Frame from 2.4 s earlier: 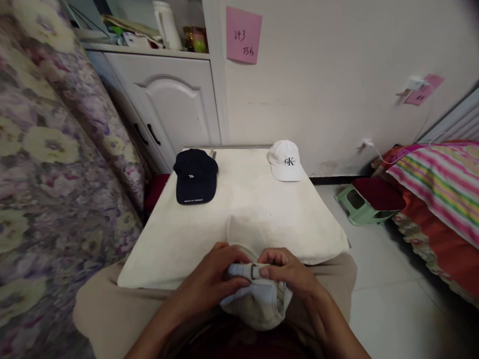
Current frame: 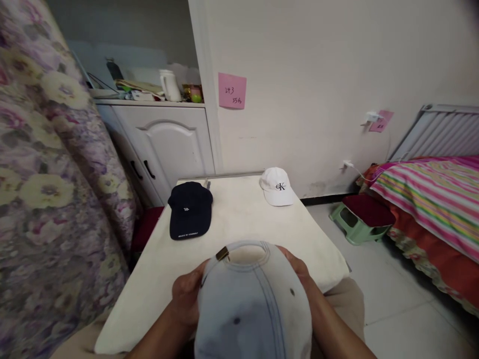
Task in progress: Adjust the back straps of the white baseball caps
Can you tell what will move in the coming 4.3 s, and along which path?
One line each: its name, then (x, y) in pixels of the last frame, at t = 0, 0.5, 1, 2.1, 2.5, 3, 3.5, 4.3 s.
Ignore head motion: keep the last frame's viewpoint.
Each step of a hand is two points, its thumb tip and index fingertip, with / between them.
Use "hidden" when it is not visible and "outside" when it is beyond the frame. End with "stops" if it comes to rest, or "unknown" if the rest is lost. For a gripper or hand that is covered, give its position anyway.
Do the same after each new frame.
pale blue-white baseball cap: (253, 304) (252, 293) (250, 282) (252, 269) (253, 269) (253, 269) (252, 270) (245, 208)
right hand: (276, 267)/(259, 270) (271, 255)/(261, 266) unknown

